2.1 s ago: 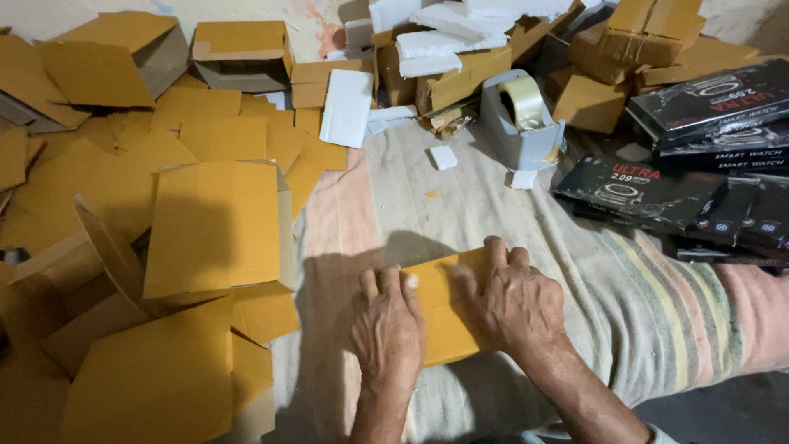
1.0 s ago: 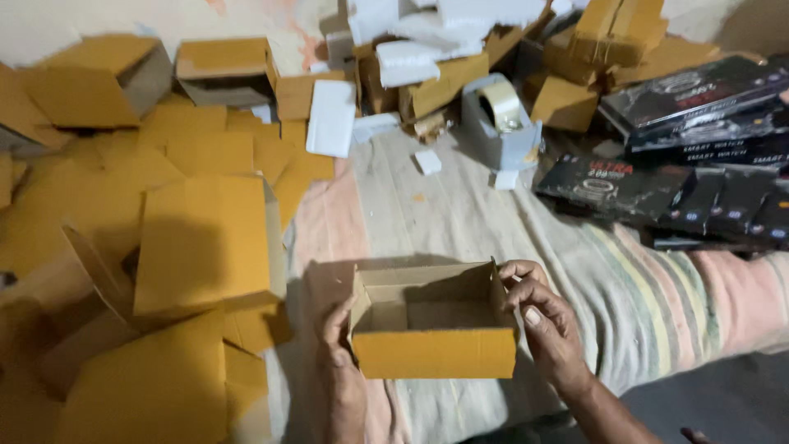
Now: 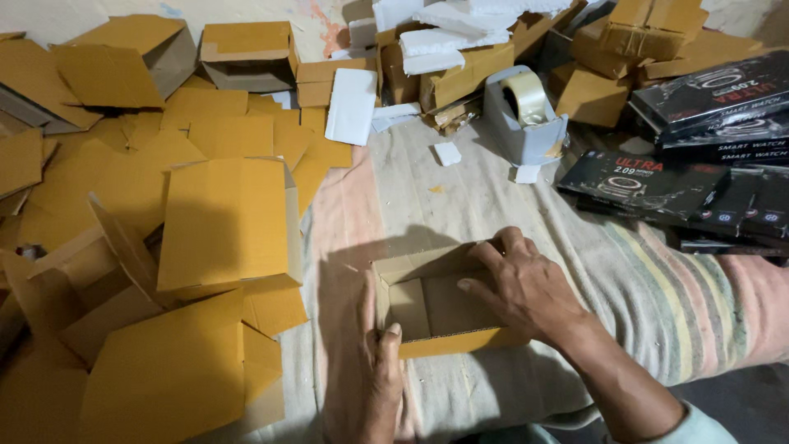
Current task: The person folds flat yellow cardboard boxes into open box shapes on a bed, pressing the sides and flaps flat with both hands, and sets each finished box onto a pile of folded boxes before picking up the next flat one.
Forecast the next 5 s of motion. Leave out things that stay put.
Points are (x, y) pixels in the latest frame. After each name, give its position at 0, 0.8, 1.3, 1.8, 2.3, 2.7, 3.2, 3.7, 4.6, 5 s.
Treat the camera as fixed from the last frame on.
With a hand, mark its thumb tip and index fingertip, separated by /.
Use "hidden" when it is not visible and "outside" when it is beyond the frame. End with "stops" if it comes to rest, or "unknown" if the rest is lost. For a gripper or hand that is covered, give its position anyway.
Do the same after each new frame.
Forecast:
left hand: (392, 331)/(369, 280) (401, 310)/(385, 278) (417, 315)/(402, 287) (438, 290)/(387, 255) (434, 288)/(382, 265) (424, 270)/(396, 263) (431, 250)/(406, 262) (422, 262)/(401, 257) (423, 280)/(377, 285) (419, 282)/(375, 289)
right hand: (467, 282)/(477, 252) (490, 290)/(512, 255) (485, 291)/(494, 276) (447, 281)/(503, 241) (476, 274)/(505, 236) (471, 276)/(487, 258) (466, 257)/(484, 256) (459, 259)/(483, 246) (457, 277)/(509, 230) (453, 279)/(504, 231)

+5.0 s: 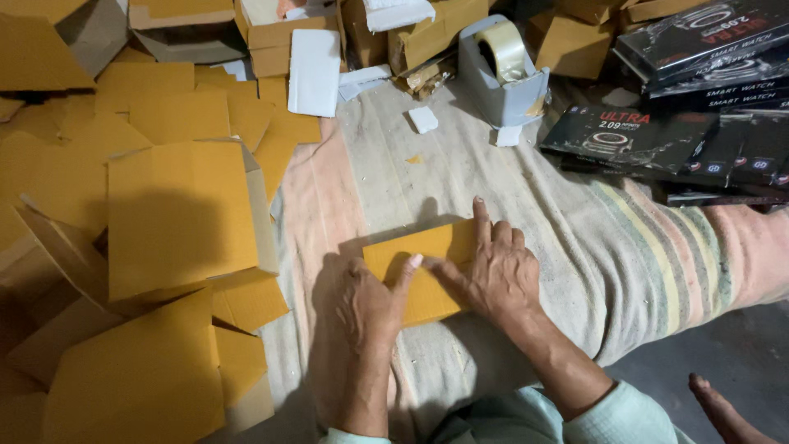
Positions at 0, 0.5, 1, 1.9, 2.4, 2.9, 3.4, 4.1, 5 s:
left hand: (405, 259)/(360, 269) (405, 252)/(369, 272) (403, 257)/(371, 266) (425, 272)/(387, 246) (403, 260)/(372, 235) (413, 258)/(374, 233) (407, 251)/(386, 241) (404, 225)/(391, 235) (407, 254)/(376, 234)
right hand: (440, 253)/(488, 199) (462, 228)/(493, 188) (449, 248)/(492, 201) (445, 266)/(484, 212) (466, 236)/(497, 224) (447, 242)/(485, 196) (467, 227)/(484, 220) (438, 226)/(464, 217) (455, 245)/(479, 200)

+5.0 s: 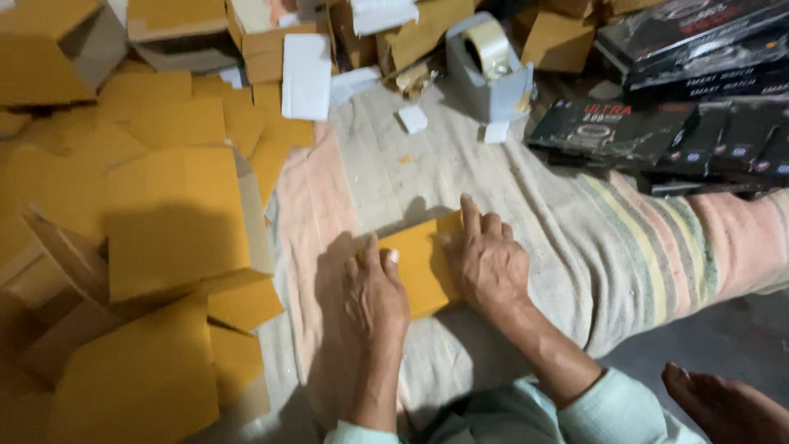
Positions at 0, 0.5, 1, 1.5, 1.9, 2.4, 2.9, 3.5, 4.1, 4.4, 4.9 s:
small yellow cardboard box: (427, 266) (426, 266) (425, 264) (424, 268) (424, 268) (445, 265) (466, 235) outside hidden hidden hidden
open-ended yellow cardboard box: (181, 224) (181, 224) (181, 224) (181, 224) (181, 224) (181, 224) (181, 224) (181, 224) (181, 224) (181, 224) (213, 205)
left hand: (400, 251)/(370, 232) (396, 256)/(370, 236) (408, 249)/(385, 225) (376, 264)/(358, 233) (404, 255)/(378, 230) (414, 268)/(369, 246) (364, 285)/(362, 266) (387, 290)/(382, 282) (373, 294)/(364, 280) (354, 276)/(333, 256) (290, 251)/(240, 241)
right hand: (447, 241)/(469, 196) (444, 238)/(467, 194) (427, 237)/(449, 197) (460, 228)/(474, 189) (430, 247)/(436, 210) (501, 267)/(515, 220) (527, 226)/(507, 220) (283, 411)/(239, 379) (452, 262)/(445, 254) (446, 278)/(443, 264) (447, 277)/(444, 267)

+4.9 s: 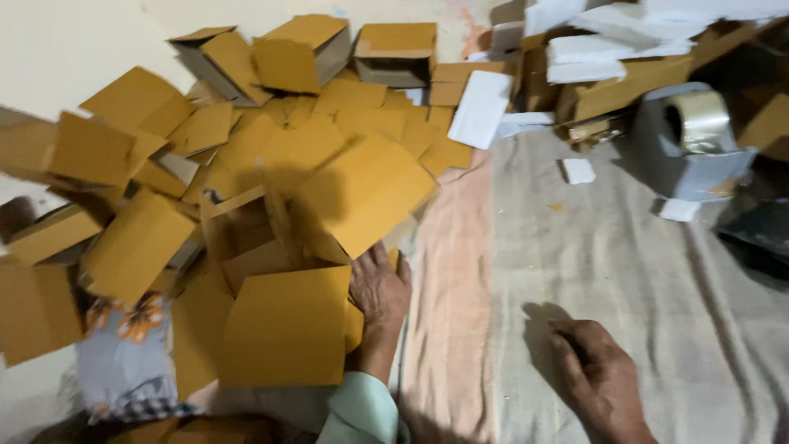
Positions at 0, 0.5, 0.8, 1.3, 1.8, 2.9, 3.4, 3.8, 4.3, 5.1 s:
yellow cardboard box with creased flaps: (353, 318) (353, 318) (353, 318) (353, 318) (353, 318) (328, 284) (507, 283) (546, 287) (544, 298) (541, 274)
open-ended yellow cardboard box: (366, 197) (370, 226) (396, 222) (198, 264) (93, 339) hidden hidden hidden hidden hidden
open-ended yellow cardboard box: (286, 327) (286, 327) (286, 327) (156, 412) hidden hidden hidden hidden hidden hidden
left hand: (408, 257)/(372, 234) (414, 286)/(356, 258) (409, 238)/(390, 231) (216, 287)/(218, 287) (96, 403)/(16, 419) (279, 280)/(239, 303) (377, 288)/(383, 293) (416, 278)/(441, 258) (445, 366)/(415, 268) (592, 341)/(580, 302)
right hand: (561, 342)/(558, 330) (564, 344)/(563, 329) (567, 344)/(564, 328) (565, 348)/(560, 333) (565, 344)/(563, 330) (548, 358)/(545, 346) (622, 336)/(644, 290) (701, 319)/(669, 286) (754, 331)/(676, 271) (667, 340)/(645, 284)

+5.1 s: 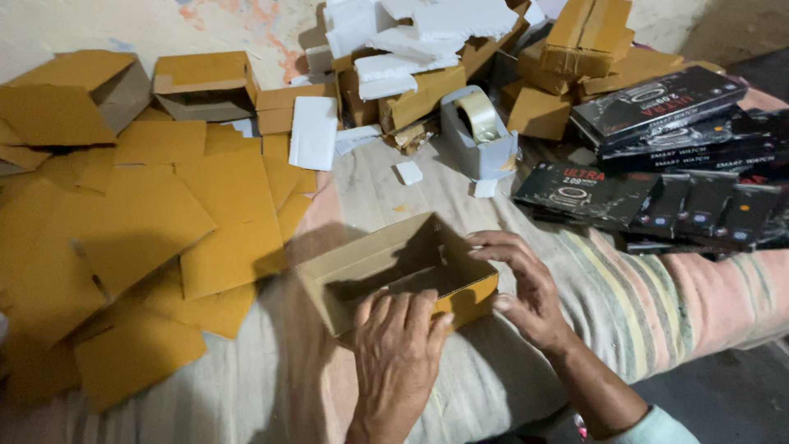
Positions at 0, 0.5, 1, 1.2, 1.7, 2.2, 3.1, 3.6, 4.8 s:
yellow cardboard box with creased flaps: (401, 274) (405, 281) (397, 287) (404, 288) (422, 292) (423, 296) stops
left hand: (454, 317)/(436, 288) (427, 278)/(407, 253) (424, 283)/(415, 249) (378, 259)/(368, 247) (406, 334)/(368, 285) (381, 300)/(320, 255) (359, 327)/(369, 292) (428, 271)/(406, 240) (384, 265)/(377, 268)
right hand: (499, 298)/(478, 256) (473, 289)/(476, 243) (475, 293)/(453, 278) (455, 307)/(448, 296) (474, 326)/(450, 272) (481, 286)/(495, 231) (377, 325)/(386, 269) (455, 284)/(462, 241) (465, 283)/(468, 238)

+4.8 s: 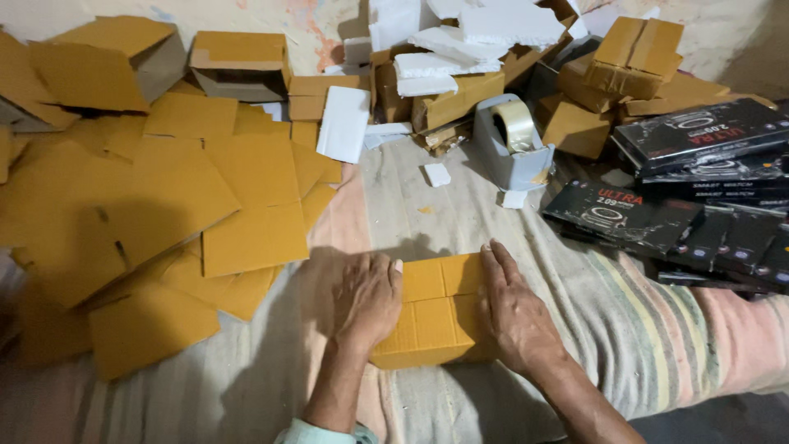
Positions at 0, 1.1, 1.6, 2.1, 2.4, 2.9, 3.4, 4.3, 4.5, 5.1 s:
left hand: (399, 265)/(391, 267) (386, 264)/(382, 273) (381, 265)/(377, 265) (458, 333)/(441, 271) (425, 370)/(400, 286) (424, 354)/(423, 309) (430, 330)/(407, 295) (401, 260)/(391, 272) (403, 260)/(394, 272) (413, 263)/(400, 272)
right hand: (481, 293)/(489, 248) (433, 280)/(451, 259) (397, 358)/(397, 275) (459, 342)/(473, 262) (474, 357)/(487, 279) (442, 361)/(448, 315) (446, 311)/(442, 274) (444, 264)/(455, 261) (432, 271)/(436, 259) (429, 270)/(440, 264)

